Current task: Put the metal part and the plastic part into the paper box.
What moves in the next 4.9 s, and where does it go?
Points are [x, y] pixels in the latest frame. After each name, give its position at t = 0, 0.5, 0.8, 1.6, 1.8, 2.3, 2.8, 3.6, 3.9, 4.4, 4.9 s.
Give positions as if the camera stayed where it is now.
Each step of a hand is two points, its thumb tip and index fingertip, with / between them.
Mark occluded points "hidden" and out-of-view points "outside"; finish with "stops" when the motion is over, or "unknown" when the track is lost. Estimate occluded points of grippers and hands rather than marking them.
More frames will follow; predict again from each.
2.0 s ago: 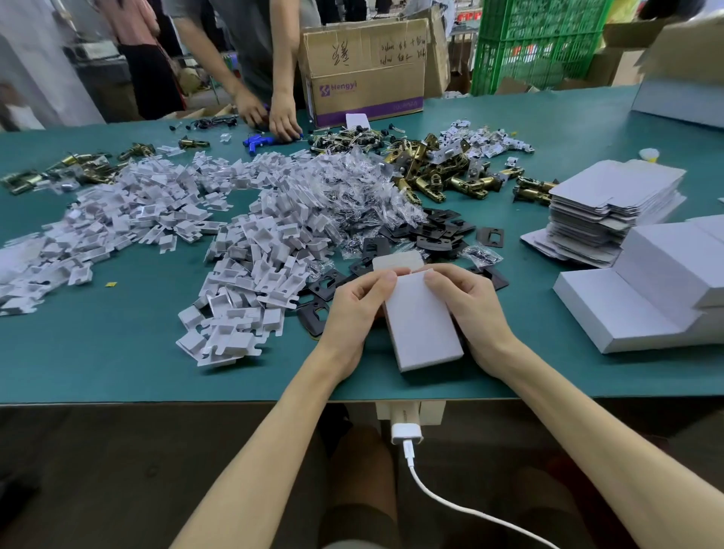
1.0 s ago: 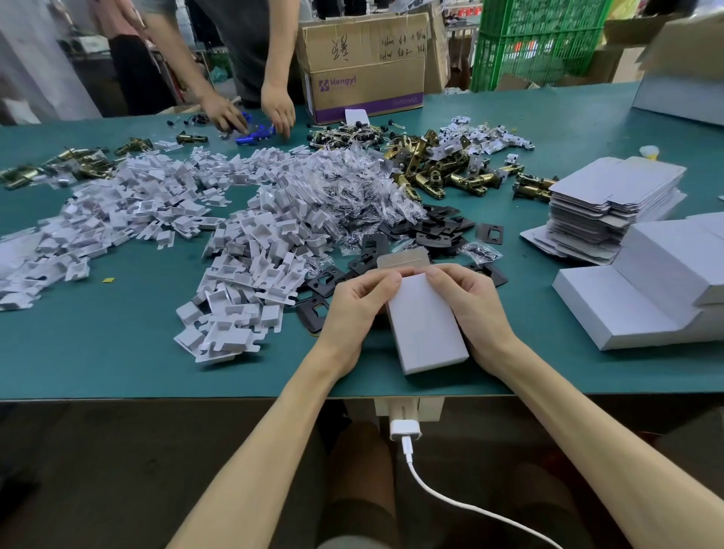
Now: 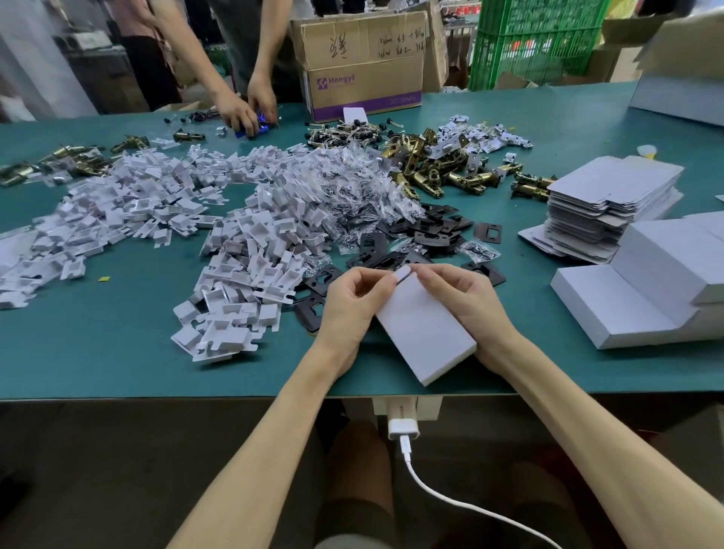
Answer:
white paper box: [425, 326] [418, 322] [426, 329] [426, 330] [426, 331] [429, 330] [432, 326] [437, 324] [438, 327] [442, 317] [434, 316]
left hand: [394, 276]/[391, 278] [386, 276]/[381, 287] [396, 280]/[378, 295] [395, 283]/[380, 291] [398, 283]/[382, 290] [400, 281]/[389, 288] [392, 284]/[391, 284] [401, 291]/[401, 283] [402, 292]/[405, 285] [400, 286]/[409, 273] [394, 283]/[402, 274]
right hand: [419, 270]/[407, 269] [414, 287]/[415, 282] [416, 292]/[414, 285] [417, 292]/[415, 287] [418, 290]/[416, 286] [418, 289]/[419, 285] [426, 286]/[425, 282] [432, 281]/[421, 256] [430, 284]/[422, 271] [437, 274]/[433, 262] [432, 272]/[425, 262]

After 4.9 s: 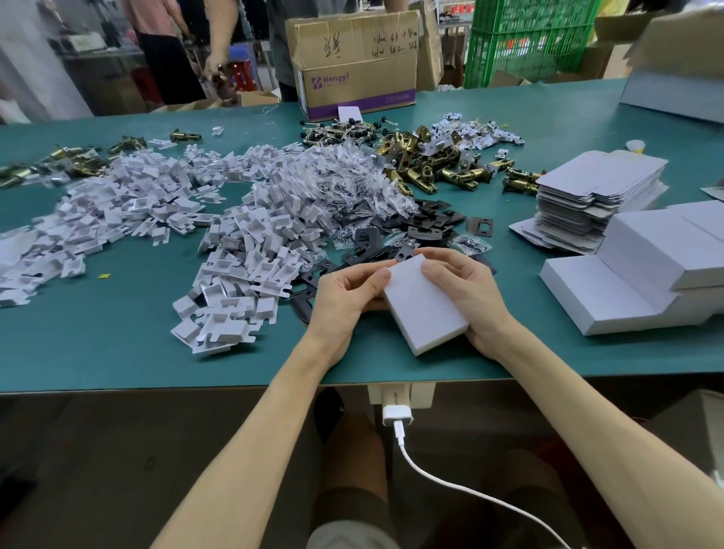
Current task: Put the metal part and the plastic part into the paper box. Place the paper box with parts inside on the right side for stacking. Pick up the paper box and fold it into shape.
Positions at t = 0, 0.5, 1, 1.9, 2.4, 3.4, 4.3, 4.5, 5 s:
white paper box: [424, 304] [415, 290] [567, 271] [608, 277] stops
white folding paper box: [602, 173] [602, 173] [602, 173] [602, 173] [613, 171] [371, 241] [377, 239] [386, 238] [389, 245]
left hand: [387, 274]/[394, 266] [396, 279]/[382, 286] [378, 267]/[394, 289] [377, 268]/[393, 291] [374, 267]/[392, 289] [362, 253]/[384, 263] [414, 272]/[417, 238] [421, 262]/[416, 233] [409, 240]/[412, 237]
right hand: [423, 264]/[417, 254] [395, 312]/[407, 258] [555, 277]/[569, 251] [511, 269]/[512, 236] [556, 207]/[555, 199] [434, 265]/[436, 245] [428, 270]/[425, 250] [428, 270]/[428, 246] [415, 270]/[422, 272]

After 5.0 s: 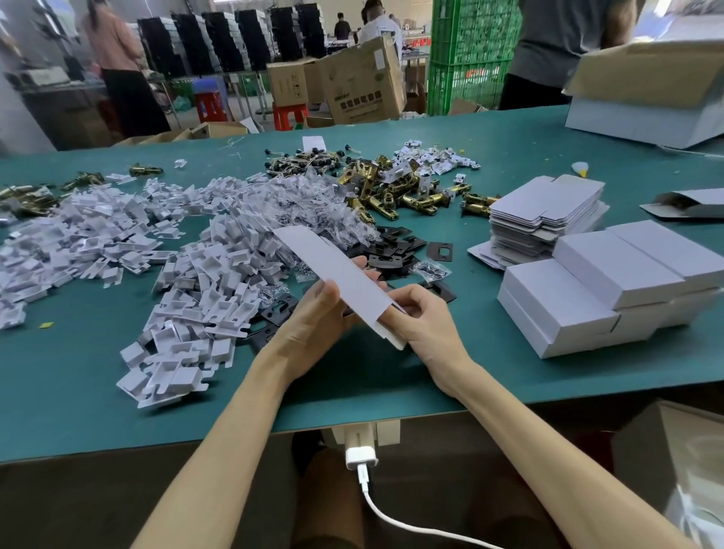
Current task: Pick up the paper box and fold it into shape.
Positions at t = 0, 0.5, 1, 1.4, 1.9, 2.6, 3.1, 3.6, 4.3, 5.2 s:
white folding paper box: [343, 281] [346, 274] [345, 274] [354, 291] [371, 295] [385, 307] [378, 323] [377, 343] [383, 336] [380, 346]
left hand: [356, 278]/[369, 269] [355, 275]/[372, 270] [341, 272]/[350, 273] [341, 272]/[356, 280] [352, 281]/[355, 276] [369, 296]/[365, 264] [363, 289]/[365, 286] [348, 281]/[362, 305] [355, 284]/[362, 295] [348, 278]/[359, 277]
right hand: [372, 302]/[381, 304] [366, 303]/[378, 307] [369, 308]/[371, 315] [383, 294]/[382, 331] [398, 284]/[398, 328] [401, 276]/[402, 249] [394, 288]/[392, 283] [383, 294]/[382, 302] [390, 290]/[389, 294] [379, 295]/[379, 300]

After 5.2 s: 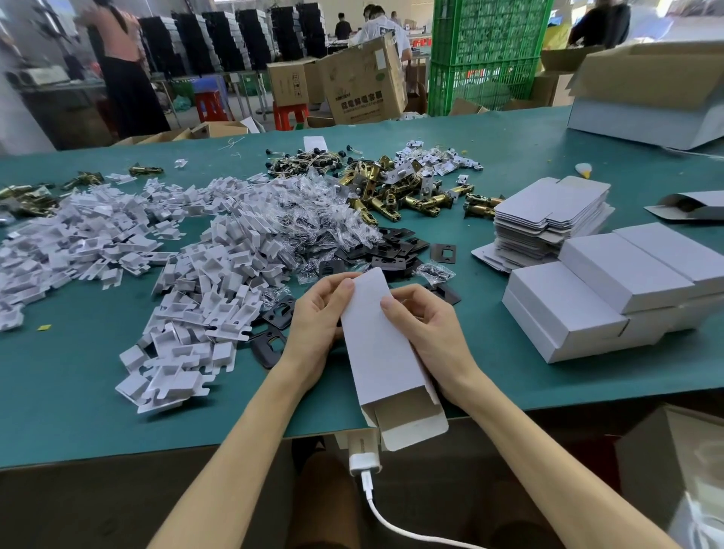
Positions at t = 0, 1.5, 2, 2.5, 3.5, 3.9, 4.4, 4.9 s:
white folding paper box: [385, 351] [375, 272] [411, 287] [402, 279] [395, 293] [398, 291] [370, 291] [394, 288]
left hand: [352, 281]/[362, 280] [323, 272]/[326, 256] [359, 285]/[365, 274] [359, 292]/[356, 273] [332, 279]/[356, 282] [361, 299]/[366, 277] [333, 282]/[350, 276] [361, 279]/[378, 286]
right hand: [383, 298]/[383, 303] [412, 281]/[417, 281] [441, 270]/[418, 277] [412, 282]/[428, 266] [405, 295]/[408, 288] [402, 295]/[405, 288] [375, 318]/[407, 250] [380, 303]/[389, 283]

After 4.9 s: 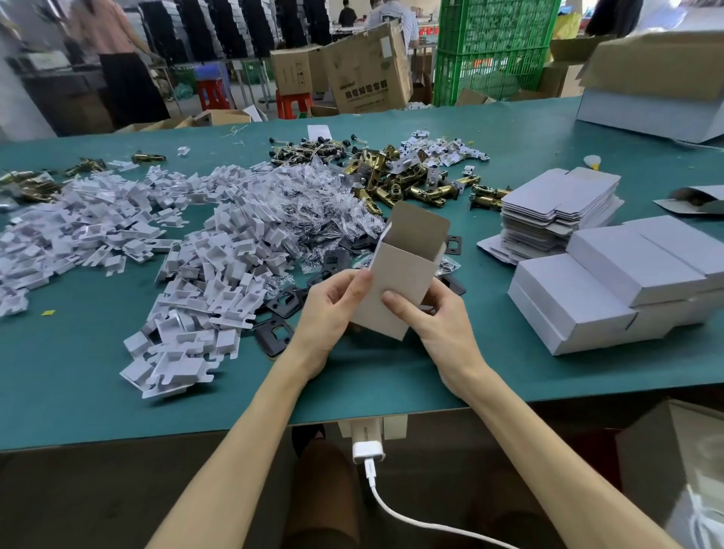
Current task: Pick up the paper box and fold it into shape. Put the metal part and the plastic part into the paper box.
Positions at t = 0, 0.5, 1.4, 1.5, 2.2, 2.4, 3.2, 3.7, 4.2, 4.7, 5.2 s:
white folding paper box: [399, 277] [357, 266] [359, 267] [358, 267] [361, 260] [375, 271] [377, 293] [387, 316] [389, 274] [389, 290] [387, 281]
white plastic insert: hidden hidden hidden hidden hidden hidden hidden hidden [233, 271] [314, 226] hidden
left hand: [367, 268]/[383, 275] [336, 261]/[351, 268] [339, 258]/[348, 274] [338, 257]/[347, 274] [351, 261]/[347, 260] [365, 277]/[358, 267] [377, 290]/[371, 269] [381, 304]/[375, 284] [385, 296]/[374, 276] stops
right hand: [385, 292]/[394, 273] [395, 281]/[398, 269] [374, 211]/[382, 214] [376, 203]/[383, 210] [386, 134]/[383, 149] [377, 158]/[380, 166] [340, 234]/[345, 238] [307, 232]/[301, 236] [269, 296]/[241, 280] [317, 209]/[304, 202] [394, 217]/[376, 227]

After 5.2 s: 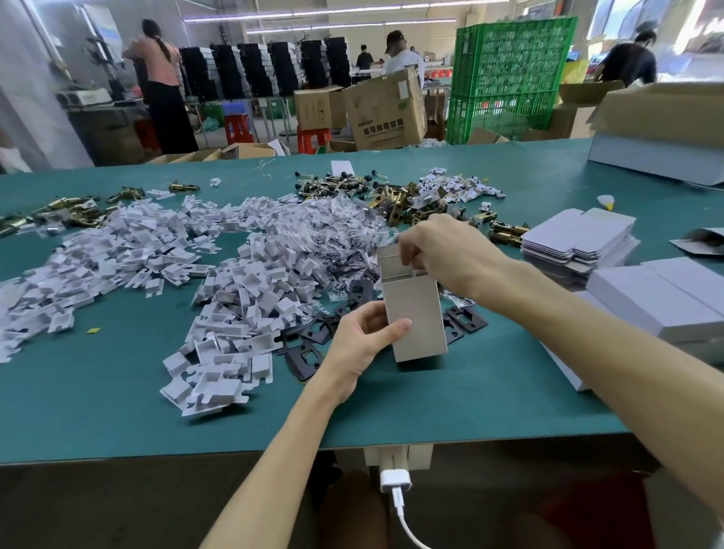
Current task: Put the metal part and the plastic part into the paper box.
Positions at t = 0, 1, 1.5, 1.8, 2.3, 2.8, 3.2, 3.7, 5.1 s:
white folding paper box: [414, 311] [415, 289] [417, 290] [419, 324] [414, 306] [415, 308] [414, 307] [416, 312] [415, 290]
black strike plate: [361, 291] [341, 294] [332, 296] [339, 248] [423, 249] [409, 261] [411, 248] [396, 271] hidden
left hand: [408, 323]/[402, 305] [392, 332]/[395, 311] [392, 334]/[396, 326] [410, 321]/[402, 308] [411, 321]/[401, 301] [411, 321]/[403, 304] [411, 322]/[402, 303] [412, 323]/[405, 305] [391, 335]/[393, 332]
right hand: [423, 252]/[406, 260] [351, 297]/[348, 302] [356, 290]/[346, 293] [331, 263]/[340, 250] [397, 238]/[413, 235] [393, 242]/[411, 252] [412, 230]/[409, 232] [418, 260]/[394, 274] [344, 289]/[336, 294]

